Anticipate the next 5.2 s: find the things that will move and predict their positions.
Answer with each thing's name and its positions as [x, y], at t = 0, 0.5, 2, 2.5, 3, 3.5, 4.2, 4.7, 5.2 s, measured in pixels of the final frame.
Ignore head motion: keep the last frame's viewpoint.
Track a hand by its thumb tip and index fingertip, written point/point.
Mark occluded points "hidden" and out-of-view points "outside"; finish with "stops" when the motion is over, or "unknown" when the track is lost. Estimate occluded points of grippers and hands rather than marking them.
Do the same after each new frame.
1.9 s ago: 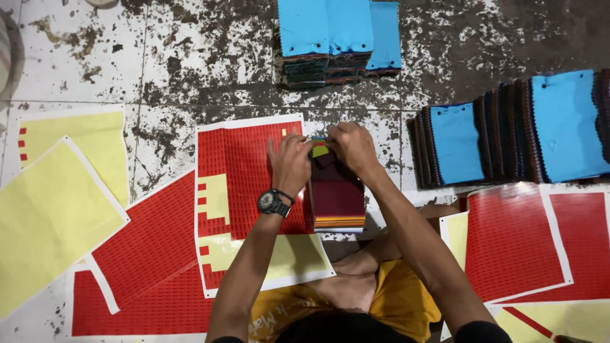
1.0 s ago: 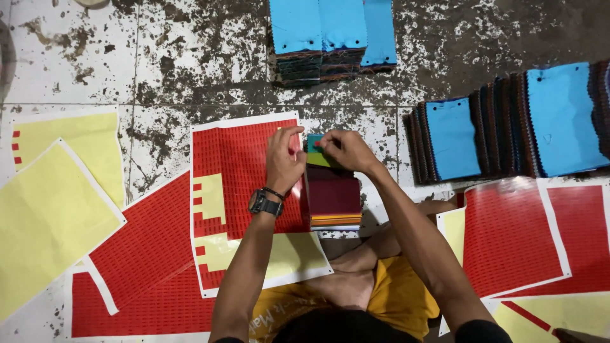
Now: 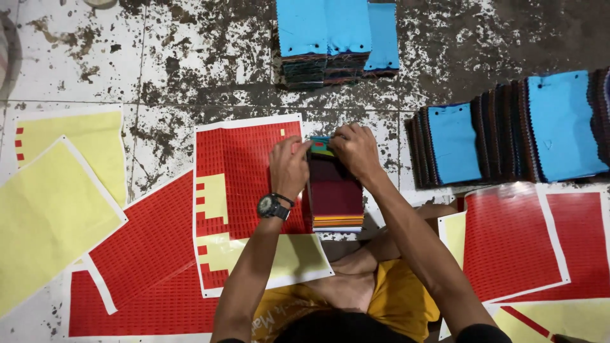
small red sticker: hidden hidden hidden hidden [316, 154] [322, 144] hidden hidden hidden
left hand: [302, 156]/[310, 141] [301, 148]/[305, 128] [294, 148]/[300, 137] [302, 138]/[309, 131] [289, 134]/[289, 125] [311, 153]/[321, 144] [303, 152]/[314, 138] [309, 160]/[318, 139] [308, 154]/[314, 135]
right hand: [331, 140]/[335, 144] [323, 156]/[320, 152] [329, 145]/[328, 139] [326, 170]/[324, 161] [323, 157]/[321, 159] [327, 150]/[328, 151] [335, 144]/[337, 148] [343, 180]/[323, 143] [333, 155]/[325, 138]

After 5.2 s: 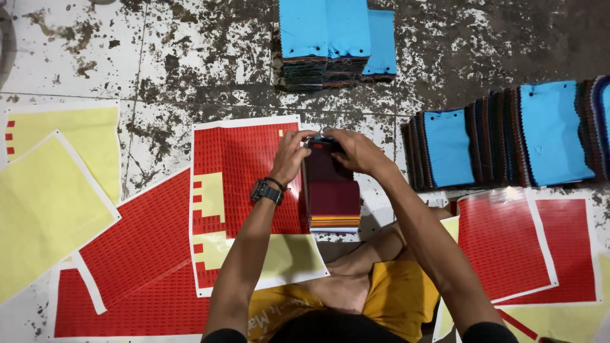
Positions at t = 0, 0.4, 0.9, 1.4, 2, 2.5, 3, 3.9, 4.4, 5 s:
partly peeled red sticker sheet: [252, 201] [252, 201] [252, 201] [252, 201] [246, 189] [218, 204] [227, 208] [223, 221] stops
multicolored fabric swatch book: [333, 185] [333, 183] [332, 180] [334, 178] [321, 175] stops
left hand: [309, 152]/[315, 134] [315, 159]/[320, 148] [313, 164]/[317, 156] [309, 159]/[313, 155] [279, 232]/[270, 208] [234, 255]/[222, 242] [261, 270]/[260, 248] [275, 286]/[277, 278] [275, 278]/[270, 269] [275, 277]/[268, 262]
right hand: [333, 154]/[326, 137] [338, 172]/[329, 171] [338, 177]/[330, 177] [333, 171]/[331, 170] [300, 244]/[293, 236] [267, 290]/[266, 273] [279, 264]/[282, 248] [283, 273]/[284, 260] [283, 272]/[284, 269] [284, 264]/[282, 261]

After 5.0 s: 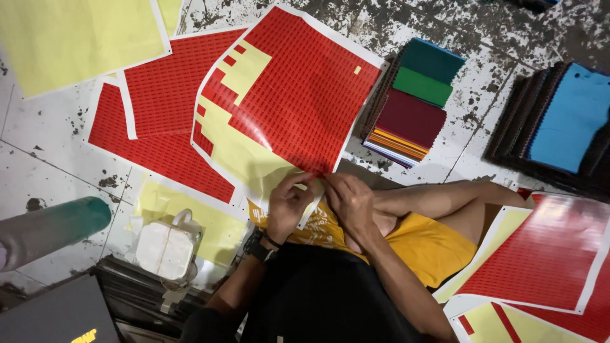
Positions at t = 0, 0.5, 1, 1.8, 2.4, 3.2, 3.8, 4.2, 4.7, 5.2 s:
partly peeled red sticker sheet: [279, 114] [278, 113] [275, 110] [278, 110] [279, 112] [282, 110] [281, 107] [282, 106] [285, 105] [303, 113]
left hand: [313, 189]/[313, 172] [315, 189]/[305, 165] [310, 190]/[295, 163] [304, 190]/[285, 161] [309, 187]/[288, 161] [290, 173]/[271, 154] [259, 174]/[259, 149] [262, 176]/[262, 150] [255, 171]/[261, 148] [287, 159]/[293, 138]
right hand: [325, 182]/[325, 177] [321, 179]/[327, 165] [314, 177]/[322, 167] [319, 179]/[324, 162] [316, 196]/[311, 183] [306, 171]/[305, 169] [300, 171]/[309, 154] [296, 166]/[305, 156] [292, 187]/[299, 178] [309, 202]/[313, 181]

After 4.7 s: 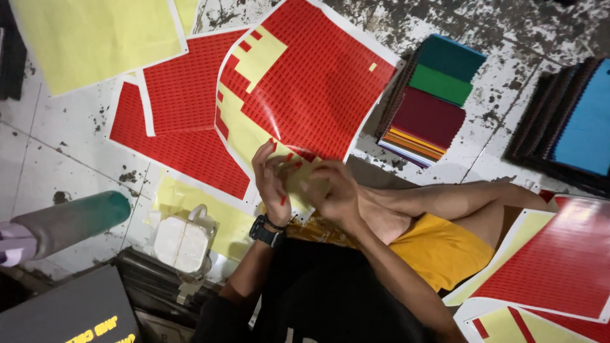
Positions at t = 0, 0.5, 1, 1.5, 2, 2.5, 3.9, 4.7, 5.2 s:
partly peeled red sticker sheet: [297, 103] [320, 113] stops
multicolored fabric swatch book: [431, 101] [431, 101] [431, 101] [431, 101] [431, 101] [438, 119] [442, 115] [435, 120] [448, 114]
small red sticker: hidden hidden [462, 122] [459, 60] [447, 60] [445, 64] hidden hidden hidden
left hand: [266, 167]/[273, 145] [298, 155]/[304, 135] [447, 104]/[458, 120] [423, 71]/[435, 64] [423, 65]/[440, 63] [416, 73]/[444, 49] [422, 68]/[449, 33] [429, 64]/[446, 60] [425, 54]/[451, 22]
right hand: [303, 183]/[310, 175] [319, 199]/[324, 178] [474, 131]/[472, 126] [467, 69]/[465, 68] [448, 69]/[446, 71] [457, 72]/[460, 74] [457, 69]/[454, 71] [460, 73]/[466, 68] [453, 95]/[453, 89]

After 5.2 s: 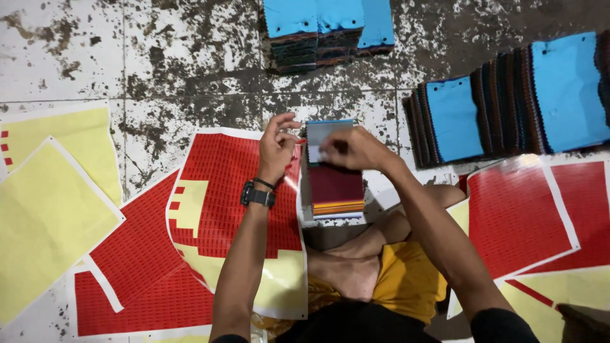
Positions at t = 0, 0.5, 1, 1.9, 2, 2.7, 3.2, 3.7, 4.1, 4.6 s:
small red sticker: [300, 141] [314, 139] [317, 132] hidden hidden hidden hidden hidden hidden hidden
small red sticker: hidden hidden hidden hidden hidden hidden [303, 147] [313, 132] stops
left hand: [289, 140]/[292, 114] [301, 145]/[310, 118] [299, 145]/[311, 135] [287, 132]/[290, 122] [300, 127]/[302, 119] [301, 125]/[304, 118] [298, 125]/[300, 118] [296, 126]/[300, 121] [296, 145]/[304, 135] [295, 142]/[305, 133]
right hand: [328, 158]/[326, 153] [323, 145]/[321, 143] [323, 136]/[323, 138] [328, 153]/[327, 153] [319, 158]/[315, 154] [316, 151]/[314, 147] [316, 151]/[313, 146] [320, 138]/[318, 139] [318, 136]/[319, 138] [326, 127]/[328, 125]

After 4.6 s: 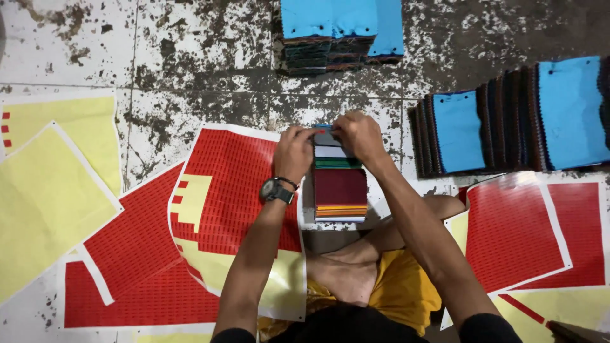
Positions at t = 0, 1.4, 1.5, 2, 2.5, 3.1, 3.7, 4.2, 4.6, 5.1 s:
small red sticker: hidden hidden hidden hidden [314, 160] [316, 155] [322, 133] [321, 133] hidden hidden
left hand: [304, 143]/[315, 135] [306, 140]/[317, 134] [307, 140]/[318, 133] [298, 141]/[308, 134] [317, 123]/[323, 121] [303, 123]/[307, 122] [303, 142]/[309, 137] [308, 140]/[318, 136] [306, 143]/[318, 134] [306, 143]/[320, 144]
right hand: [336, 131]/[338, 129] [324, 137]/[323, 137] [325, 141]/[326, 138] [338, 130]/[343, 136] [324, 162]/[320, 160] [323, 160]/[320, 160] [329, 138]/[329, 140] [329, 141]/[337, 133] [333, 132]/[334, 132] [340, 165]/[329, 146]

